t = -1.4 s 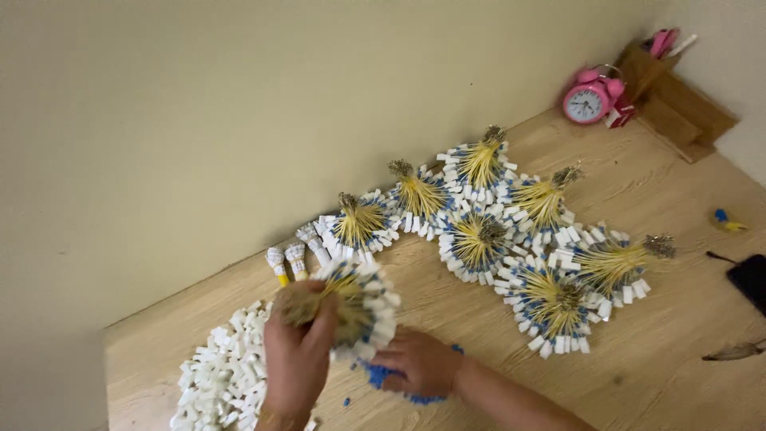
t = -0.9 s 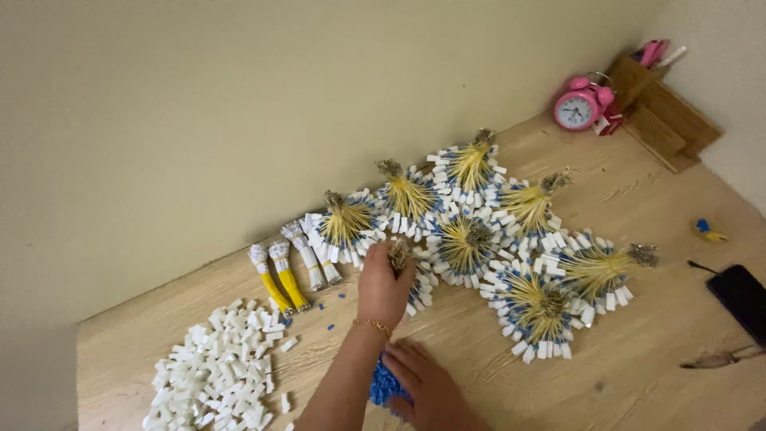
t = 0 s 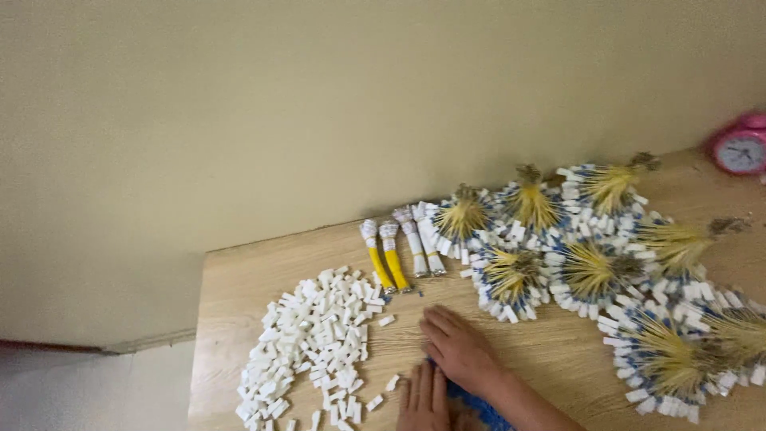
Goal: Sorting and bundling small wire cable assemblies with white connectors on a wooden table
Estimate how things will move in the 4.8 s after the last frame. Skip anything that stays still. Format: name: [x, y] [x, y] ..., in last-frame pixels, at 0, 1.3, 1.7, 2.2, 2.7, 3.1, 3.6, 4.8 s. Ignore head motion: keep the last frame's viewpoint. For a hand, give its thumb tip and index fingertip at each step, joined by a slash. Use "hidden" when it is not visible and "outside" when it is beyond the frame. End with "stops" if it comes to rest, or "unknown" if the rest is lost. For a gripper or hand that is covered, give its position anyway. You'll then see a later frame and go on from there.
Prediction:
white wire bundle: [430, 242] [430, 242] [430, 242] [430, 242] [430, 242] [430, 230] [411, 232] outside
pile of small blue plastic pieces: [473, 401] [462, 384] [462, 384] [484, 384] [497, 367] [483, 370] stops
left hand: [465, 407]/[437, 368] [372, 320]/[373, 299] [410, 385]/[403, 373] [379, 368]/[383, 358] [426, 277]/[425, 273] [454, 258]/[427, 255] [423, 247]/[423, 260] outside
right hand: [424, 344]/[421, 322] [400, 315]/[383, 292] [418, 338]/[399, 319] [393, 396]/[397, 372] [452, 396]/[445, 384] [451, 215]/[495, 178] [469, 195]/[475, 176] outside

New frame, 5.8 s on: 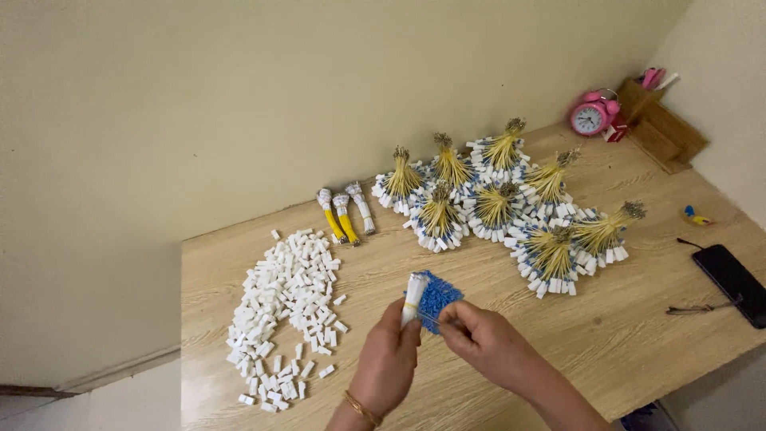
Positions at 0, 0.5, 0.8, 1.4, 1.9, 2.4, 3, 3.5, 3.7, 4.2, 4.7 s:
white wire bundle: [408, 321] [414, 329] [410, 335] [422, 323] [417, 324] [427, 328] [442, 335] [421, 337] [435, 330] [429, 291] [406, 325]
yellow rubber band: [421, 312] [416, 328] [407, 308] [436, 304] [424, 302] [442, 298] [509, 272] [627, 290] [628, 286] [630, 275] [630, 275]
yellow rubber band: hidden hidden hidden hidden hidden hidden hidden hidden hidden [450, 289] [406, 303]
left hand: [416, 323]/[420, 315] [420, 341]/[427, 320] [417, 326]/[415, 294] [419, 338]/[420, 319] [424, 327]/[423, 294] [435, 339]/[430, 296] [429, 360]/[434, 320] [420, 333]/[426, 324] [431, 318]/[434, 308] [432, 323]/[433, 319] [419, 327]/[419, 317]
right hand: [444, 331]/[447, 335] [447, 328]/[438, 319] [424, 318]/[420, 307] [457, 279]/[450, 292] [437, 310]/[436, 301] [452, 304]/[444, 296] [511, 269]/[506, 280] [620, 288]/[624, 294] [621, 280]/[635, 275] [453, 301]/[449, 264] [421, 312]/[423, 304]

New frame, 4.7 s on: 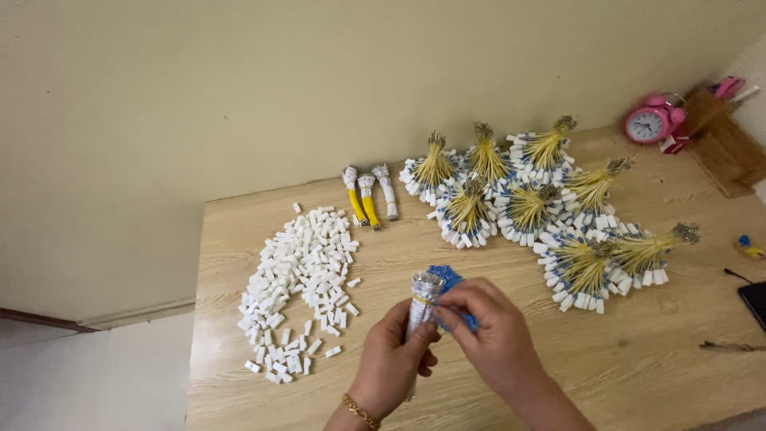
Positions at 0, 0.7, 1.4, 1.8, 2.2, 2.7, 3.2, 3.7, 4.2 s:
white wire bundle: [419, 321] [420, 328] [414, 311] [420, 317] [445, 315] [467, 332] [465, 318] [458, 320] [440, 320]
yellow rubber band: [424, 300] [423, 317] [425, 304] [431, 296] [464, 302] [488, 324] [489, 305] [588, 308] hidden
left hand: [432, 325]/[433, 315] [430, 336]/[436, 333] [418, 329]/[420, 331] [426, 315]/[432, 311] [441, 329]/[444, 307] [468, 354]/[476, 333] [467, 323]/[475, 319] [460, 327]/[466, 322] [446, 332]/[453, 305]
right hand: [438, 311]/[441, 303] [445, 323]/[450, 333] [454, 295]/[459, 306] [441, 309]/[441, 300] [475, 283]/[471, 284] [502, 313]/[499, 324] [493, 318]/[490, 312] [582, 310]/[576, 307] [589, 313]/[586, 302]

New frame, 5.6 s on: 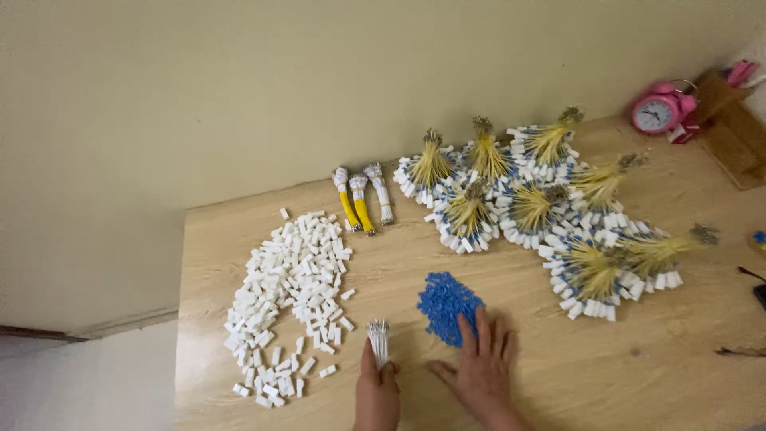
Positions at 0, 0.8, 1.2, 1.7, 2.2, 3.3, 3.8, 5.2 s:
white wire bundle: [379, 347] [400, 333] [399, 334] [420, 325] [408, 323] [413, 339] [414, 339] [414, 323]
pile of small blue plastic pieces: [450, 306] [441, 271] [453, 275] [450, 278] [450, 278] [500, 272] [501, 287] [511, 284]
left hand: [386, 370]/[372, 337] [419, 356]/[383, 327] [428, 345]/[382, 330] [438, 349]/[417, 330] [423, 341]/[430, 315] [409, 358]/[425, 331] [412, 358]/[425, 334] [413, 342]/[423, 315]
right hand: [429, 364]/[463, 315] [418, 283]/[430, 254] [412, 291]/[411, 286] [449, 322]/[441, 310] [429, 339]/[425, 328] [463, 290]/[459, 274] [437, 308]/[429, 294] [469, 312]/[465, 287]

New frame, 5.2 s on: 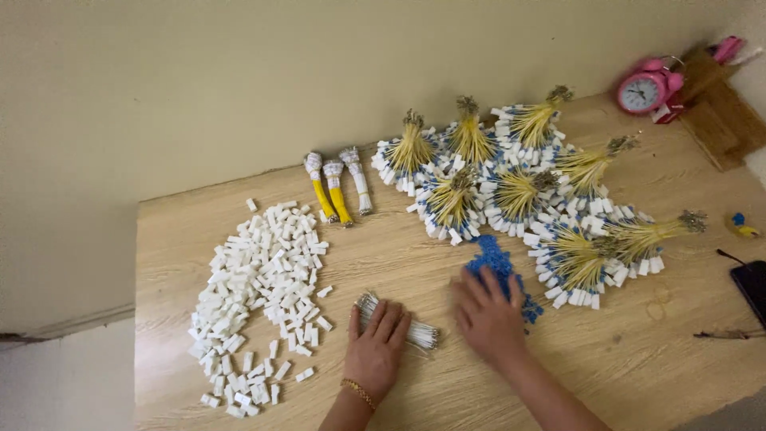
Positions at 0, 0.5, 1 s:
white wire bundle: [399, 322] [400, 318] [400, 338]
left hand: [398, 342]/[408, 313] [405, 342]/[404, 305] [309, 327]/[308, 312]
right hand: [456, 308]/[452, 281] [440, 306]/[433, 291] [378, 360]/[376, 326]

